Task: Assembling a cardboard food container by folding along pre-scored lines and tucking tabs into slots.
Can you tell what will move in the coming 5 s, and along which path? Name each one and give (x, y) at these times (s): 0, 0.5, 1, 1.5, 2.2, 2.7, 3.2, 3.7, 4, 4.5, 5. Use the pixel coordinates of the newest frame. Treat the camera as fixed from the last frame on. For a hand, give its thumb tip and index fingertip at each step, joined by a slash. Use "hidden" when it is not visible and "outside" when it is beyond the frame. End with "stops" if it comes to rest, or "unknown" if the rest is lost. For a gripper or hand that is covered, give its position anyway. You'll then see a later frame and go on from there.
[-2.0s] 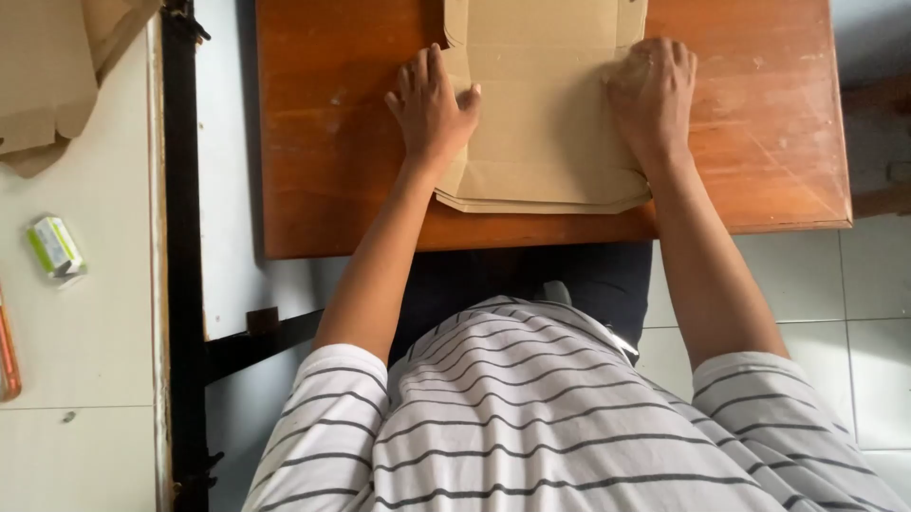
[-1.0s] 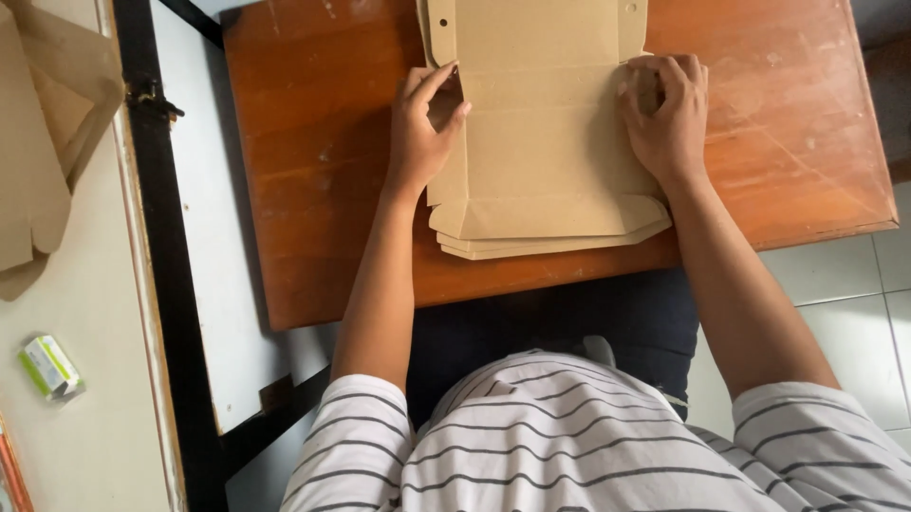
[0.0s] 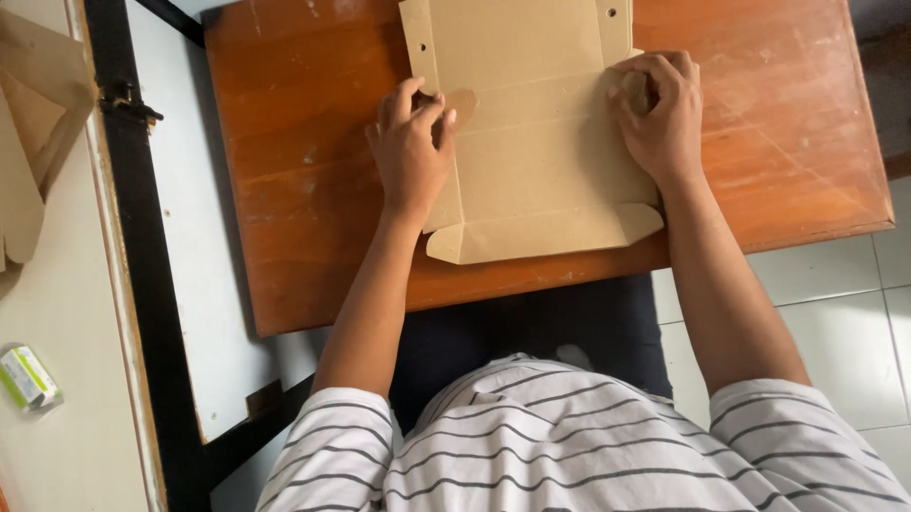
left hand: (448, 114)/(442, 111) (464, 131)/(452, 129) (490, 131)/(467, 152) (616, 119)/(613, 55) (594, 90)/(593, 70) (592, 97)/(584, 77) (491, 103)/(477, 76) (451, 68)/(435, 49) (446, 74)/(436, 56) (456, 80)/(445, 47) (471, 79)/(447, 38)
right hand: (618, 91)/(616, 73) (614, 95)/(622, 77) (598, 103)/(613, 76) (668, 71)/(644, 66) (626, 82)/(604, 66) (620, 130)/(603, 127) (636, 105)/(636, 53) (599, 42)/outside (598, 41)/outside (601, 29)/outside (600, 32)/outside

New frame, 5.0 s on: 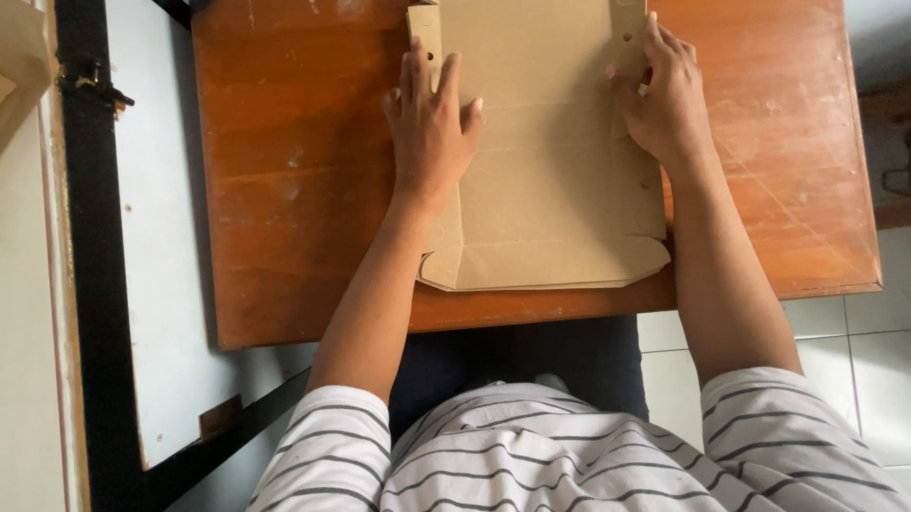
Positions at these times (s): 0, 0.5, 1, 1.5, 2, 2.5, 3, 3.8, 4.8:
brown cardboard food box: (535, 122) (527, 122) (532, 130) (529, 134) (533, 127) (532, 128) (538, 129) (544, 140) (519, 147)
left hand: (475, 101)/(454, 57) (570, 144)/(573, 90) (588, 107)/(581, 57) (595, 110)/(580, 45) (480, 88)/(454, 29) (474, 62)/(462, 37) (452, 64)/outside (497, 173)/(474, 90) (438, 63)/(410, 8)
right hand: (612, 69)/(650, 10) (580, 95)/(583, 52) (592, 63)/outside (641, 111)/(622, 81) (596, 82)/(626, 22) (613, 76)/(625, 21) (611, 79)/(616, 34) (590, 80)/(634, 5) unknown

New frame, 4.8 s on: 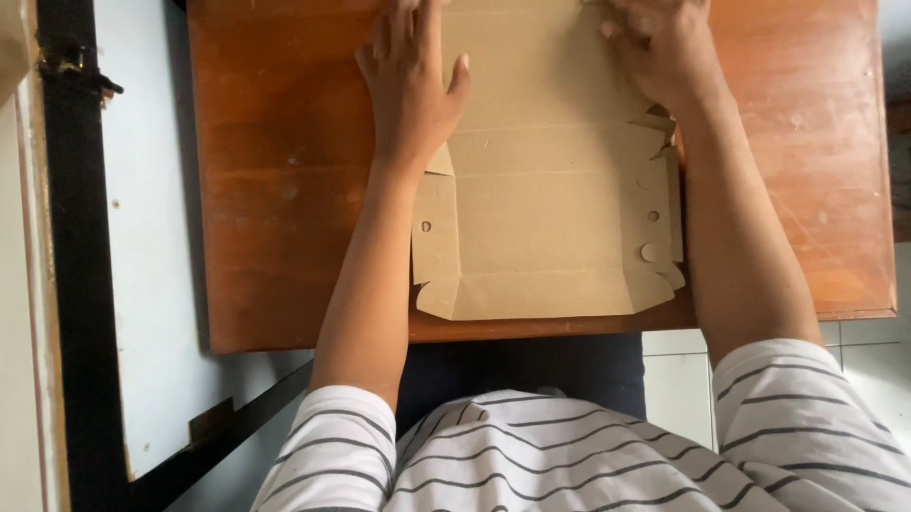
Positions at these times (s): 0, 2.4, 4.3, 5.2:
brown cardboard food box: (538, 149) (548, 162) (545, 171) (558, 222)
left hand: (457, 55)/outside (410, 48)/(458, 42) (438, 83)/(463, 96) (510, 274)/(478, 213)

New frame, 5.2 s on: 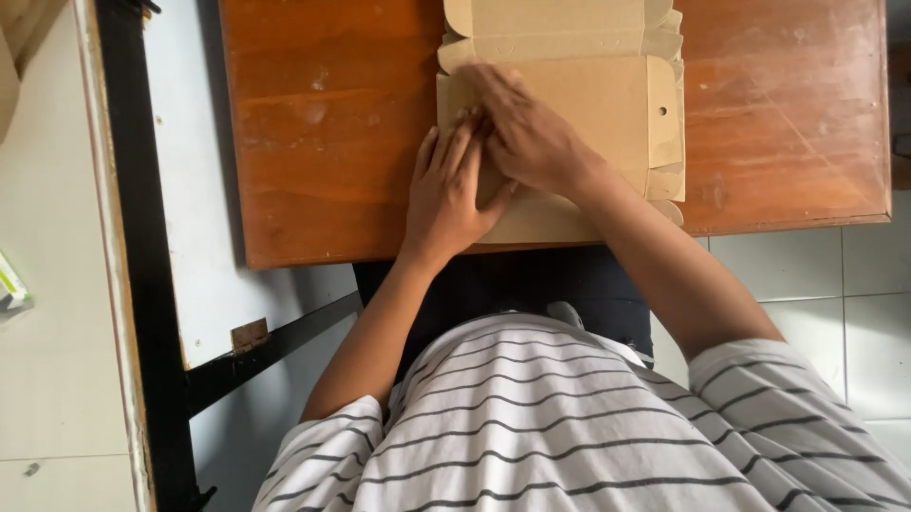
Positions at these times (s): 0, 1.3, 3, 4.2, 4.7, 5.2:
brown cardboard food box: (562, 128) (568, 132) (563, 46) (572, 11) (556, 112) (556, 115)
left hand: (518, 180)/(488, 120) (518, 208)/(517, 117) (486, 84)/(451, 77) (459, 69)/(448, 45) (396, 101)/(365, 52) (575, 268)/(537, 234)
right hand: (486, 126)/(467, 67) (615, 208)/(648, 94) (525, 78)/outside (658, 55)/(700, 34) (637, 193)/(608, 195) (585, 217)/(588, 216)

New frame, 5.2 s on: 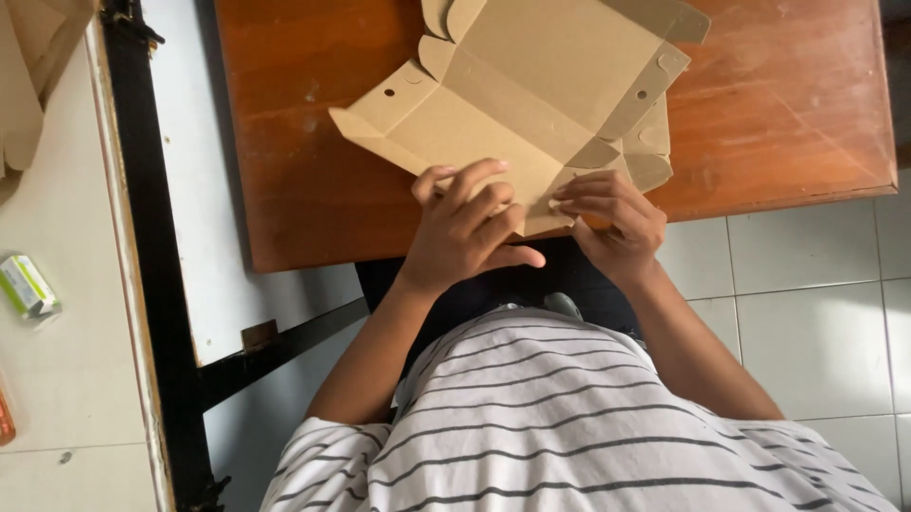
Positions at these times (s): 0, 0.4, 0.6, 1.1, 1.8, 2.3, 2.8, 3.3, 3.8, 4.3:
brown cardboard food box: (520, 107) (522, 96) (522, 96) (521, 99) (520, 98) (520, 99) (520, 104) (515, 104) (503, 112) (498, 112)
left hand: (546, 253)/(512, 223) (535, 199)/(531, 203) (532, 198)/(536, 199) (530, 204)/(532, 209) (529, 199)/(528, 205) (548, 235)/(535, 219) (543, 240)/(532, 218) (562, 192)/(556, 171) (544, 183)/(549, 185) (540, 199)/(539, 206)
right hand: (557, 204)/(560, 203) (550, 206)/(560, 214) (545, 202)/(555, 210) (543, 204)/(544, 208) (540, 210)/(544, 220) (542, 199)/(564, 192) (594, 166)/(585, 155) (579, 179)/(568, 177) (583, 162)/(597, 110) (584, 189)/(568, 186)

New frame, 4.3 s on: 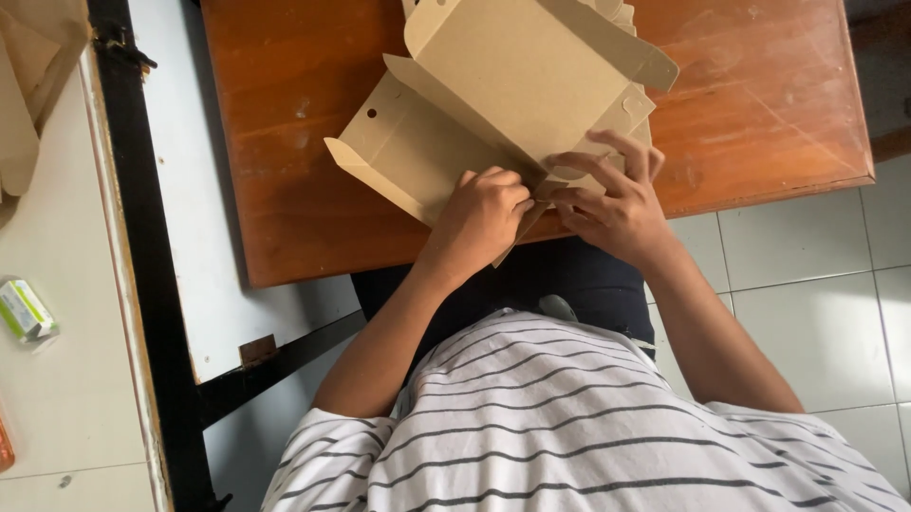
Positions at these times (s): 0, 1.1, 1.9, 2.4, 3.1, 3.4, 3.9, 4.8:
brown cardboard food box: (481, 125) (482, 130) (471, 106) (495, 100) (494, 94) (498, 95) (492, 96) (500, 103)
left hand: (526, 206)/(526, 213) (492, 192)/(490, 185) (471, 236)/(486, 211) (527, 200)/(519, 207) (576, 198)/(577, 190) (574, 172)/(571, 185) (576, 157)/(560, 177) (587, 173)/(595, 169)
right hand: (568, 195)/(552, 193) (550, 201)/(549, 197) (576, 91)/(561, 57) (559, 217)/(562, 205) (586, 184)/(593, 188) (582, 177)/(586, 180) (584, 178)/(590, 190) (588, 181)/(600, 199)

